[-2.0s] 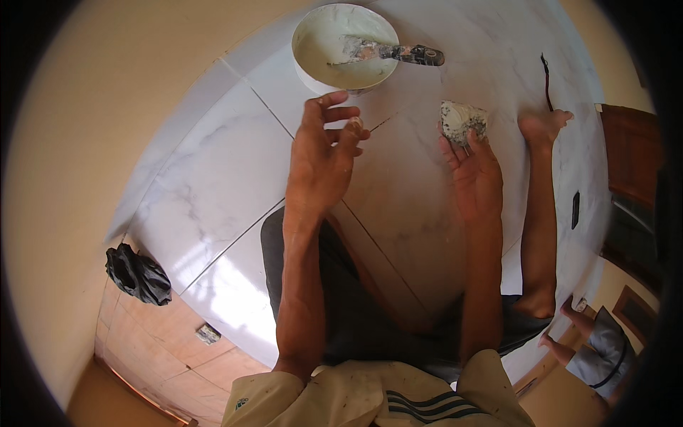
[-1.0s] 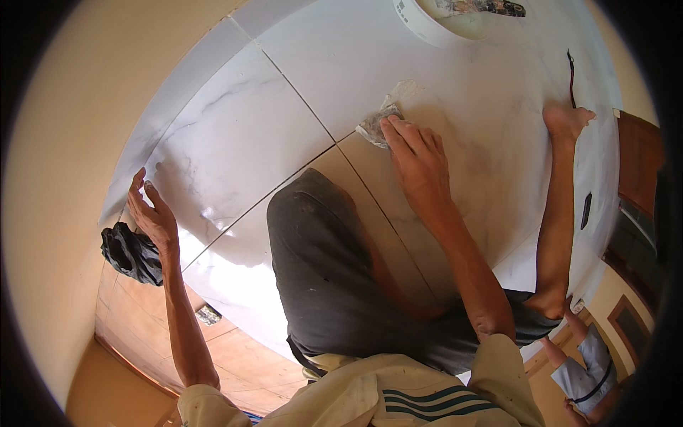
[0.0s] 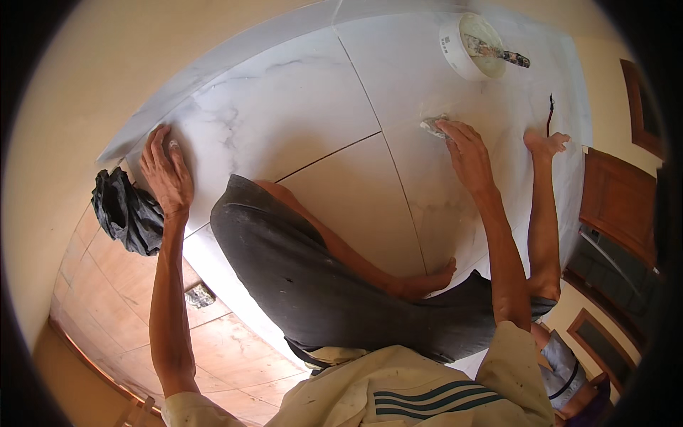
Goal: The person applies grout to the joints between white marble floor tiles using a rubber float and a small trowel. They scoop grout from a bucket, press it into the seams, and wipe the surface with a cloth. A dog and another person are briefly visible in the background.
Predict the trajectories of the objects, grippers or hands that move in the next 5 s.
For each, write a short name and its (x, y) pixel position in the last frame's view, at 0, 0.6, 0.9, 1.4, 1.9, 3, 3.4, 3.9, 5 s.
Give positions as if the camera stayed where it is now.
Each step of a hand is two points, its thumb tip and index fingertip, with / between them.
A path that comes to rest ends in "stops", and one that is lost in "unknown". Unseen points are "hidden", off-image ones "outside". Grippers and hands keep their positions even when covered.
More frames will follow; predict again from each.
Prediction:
small grout-covered rubber float: (435, 126) (376, 123) (382, 124) (345, 171) (378, 122) (378, 120) (366, 102) (335, 97) (394, 86)
right hand: (451, 136)/(444, 118) (380, 141)/(381, 126) (395, 143)/(386, 123) (364, 176)/(361, 159) (392, 137)/(383, 118) (382, 130)/(377, 117) (371, 119)/(371, 95) (350, 99)/(348, 81) (385, 93)/(384, 83)

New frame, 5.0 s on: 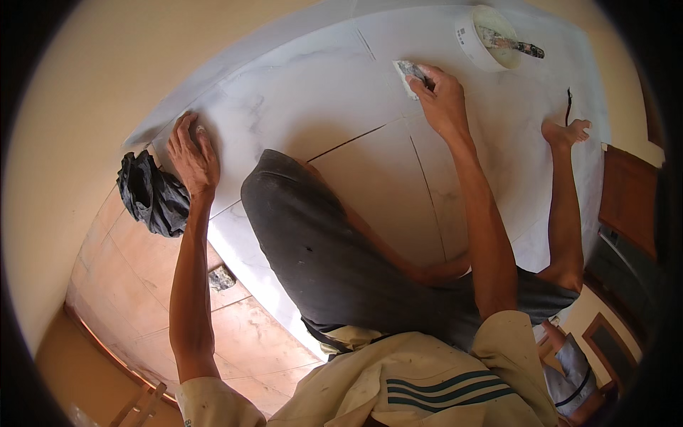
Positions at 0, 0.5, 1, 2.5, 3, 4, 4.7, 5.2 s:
small grout-covered rubber float: (412, 77) (360, 47) (370, 43) (381, 28) (333, 54) (404, 131) (456, 89) (478, 103)
right hand: (404, 83)/(403, 75) (360, 64)/(359, 52) (375, 46)/(360, 37) (386, 46)/(383, 28) (352, 50)/(341, 39) (420, 126)/(402, 118) (465, 107)/(461, 90) (475, 111)/(475, 99)

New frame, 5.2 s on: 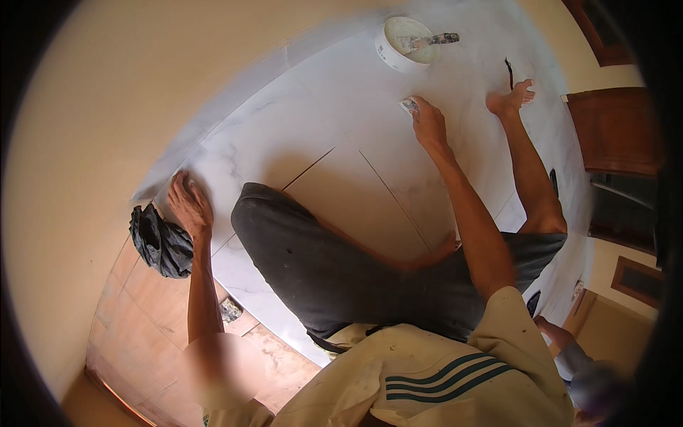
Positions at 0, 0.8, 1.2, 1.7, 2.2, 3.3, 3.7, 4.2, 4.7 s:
small grout-covered rubber float: (410, 106) (305, 135) (288, 146) (316, 225) hidden hidden (81, 374) (197, 235) (260, 192)
putty knife with black handle: (430, 41) (430, 41) (430, 41) (430, 41) (430, 41) (430, 41) (430, 41) (430, 41) (411, 54)
left hand: (192, 183)/(185, 173) (189, 181)/(182, 174) (311, 190)/(295, 172) (317, 256)/(323, 243) unknown
right hand: (409, 113)/(406, 103) (312, 136)/(308, 122) (311, 147)/(300, 126) (518, 184)/(513, 155) (588, 194)/(585, 176) (528, 127)/(518, 114) (444, 70)/(437, 74) (422, 57)/(420, 58) (420, 47)/(426, 35)

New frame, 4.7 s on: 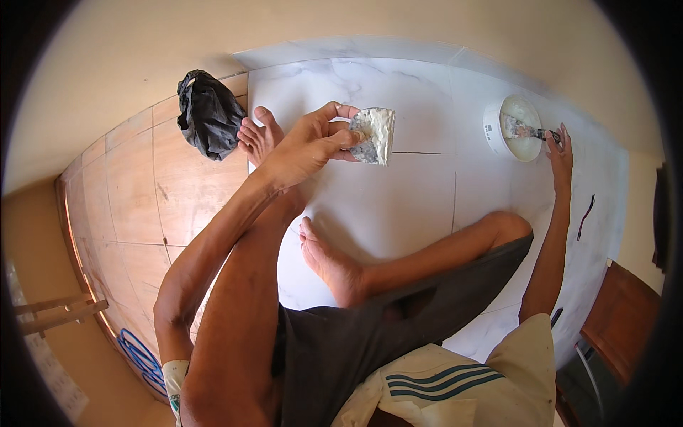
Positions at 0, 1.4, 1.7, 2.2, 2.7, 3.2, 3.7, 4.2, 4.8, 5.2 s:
small grout-covered rubber float: (371, 136) (418, 84) (415, 87) (413, 88) (408, 101) (374, 98) (376, 102) (386, 121) (397, 138) (392, 134)
putty knife with black handle: (536, 132) (459, 160) (454, 160) (448, 161) (452, 163) (479, 154) (458, 172) (458, 174) (478, 151) (538, 133)
left hand: (358, 132)/(359, 116) (389, 114)/(406, 59) (381, 120)/(404, 65) (370, 120)/(410, 72) (362, 129)/(403, 91) (353, 122)/(366, 82) (355, 115)/(357, 81) (362, 124)/(371, 102) (372, 144)/(386, 109) (372, 136)/(378, 112)
right hand: (546, 132)/(554, 128) (507, 187)/(478, 187) (503, 185)/(473, 184) (499, 187)/(469, 187) (505, 185)/(474, 186) (533, 191)/(499, 188) (501, 203)/(475, 199) (482, 215)/(483, 187) (499, 188)/(501, 168) (549, 142)/(551, 140)

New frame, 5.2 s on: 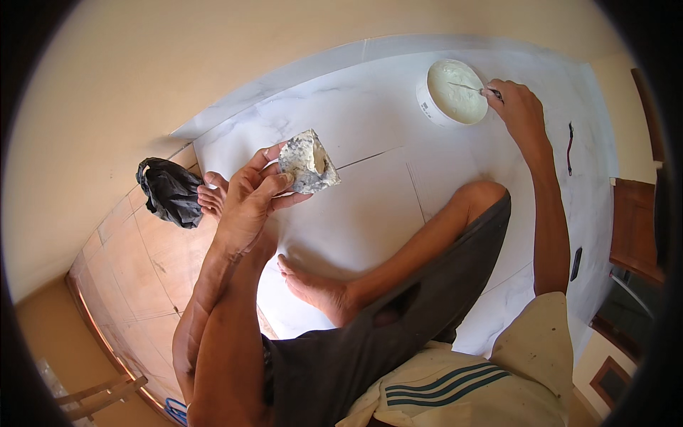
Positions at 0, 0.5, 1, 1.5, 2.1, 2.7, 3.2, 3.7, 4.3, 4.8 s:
small grout-covered rubber float: (308, 162) (312, 161) (370, 122) (427, 114) (404, 116) (436, 126) (431, 105) (381, 114) (383, 155) (347, 183)
putty knife with black handle: (477, 90) (460, 95) (500, 109) (475, 138) (470, 113) (477, 114) stops
left hand: (286, 173)/(292, 146) (296, 169)/(299, 147) (352, 124)/(355, 110) (414, 116)/(416, 104) (389, 136)/(384, 116) (302, 144)/(302, 128) (178, 212)/(177, 199) (231, 222)/(214, 216) (241, 210)/(217, 206) (243, 207)/(214, 205)
right hand: (490, 94)/(492, 91) (467, 93)/(472, 92) (524, 118)/(515, 116) (504, 156)/(500, 141) (464, 122)/(463, 110) (449, 133)/(440, 118) (435, 110)/(432, 105) (384, 119)/(385, 110) (396, 169)/(385, 151) (363, 185)/(348, 169)

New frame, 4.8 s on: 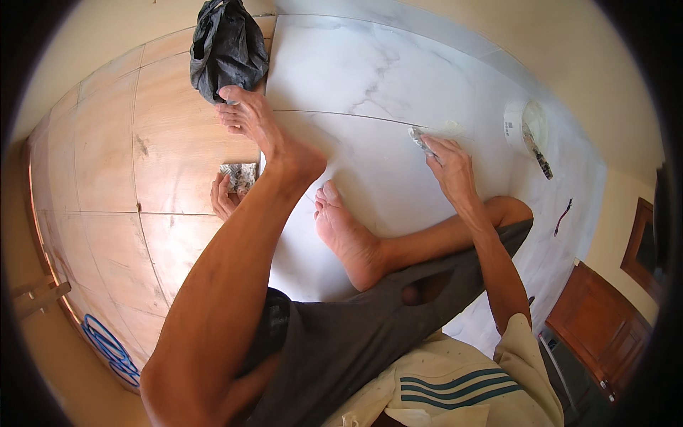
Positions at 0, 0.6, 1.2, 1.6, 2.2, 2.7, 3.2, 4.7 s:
small grout-covered rubber float: (422, 142) (409, 111) (458, 119) (402, 101) (404, 110) (414, 116) (373, 109) (332, 103)
left hand: (305, 109)/(265, 91) (263, 85)/(211, 75) (157, 81)/(114, 95) (185, 110)/(137, 122) (172, 66)/(133, 64) (170, 70)/(134, 67) (171, 71)/(135, 70) (200, 94)/(168, 96)
right hand: (435, 152)/(431, 131) (416, 129)/(412, 109) (464, 116)/(468, 113) (387, 109)/(386, 100) (416, 137)/(404, 116) (421, 131)/(421, 119) (380, 115)/(384, 117) (352, 122)/(332, 109)

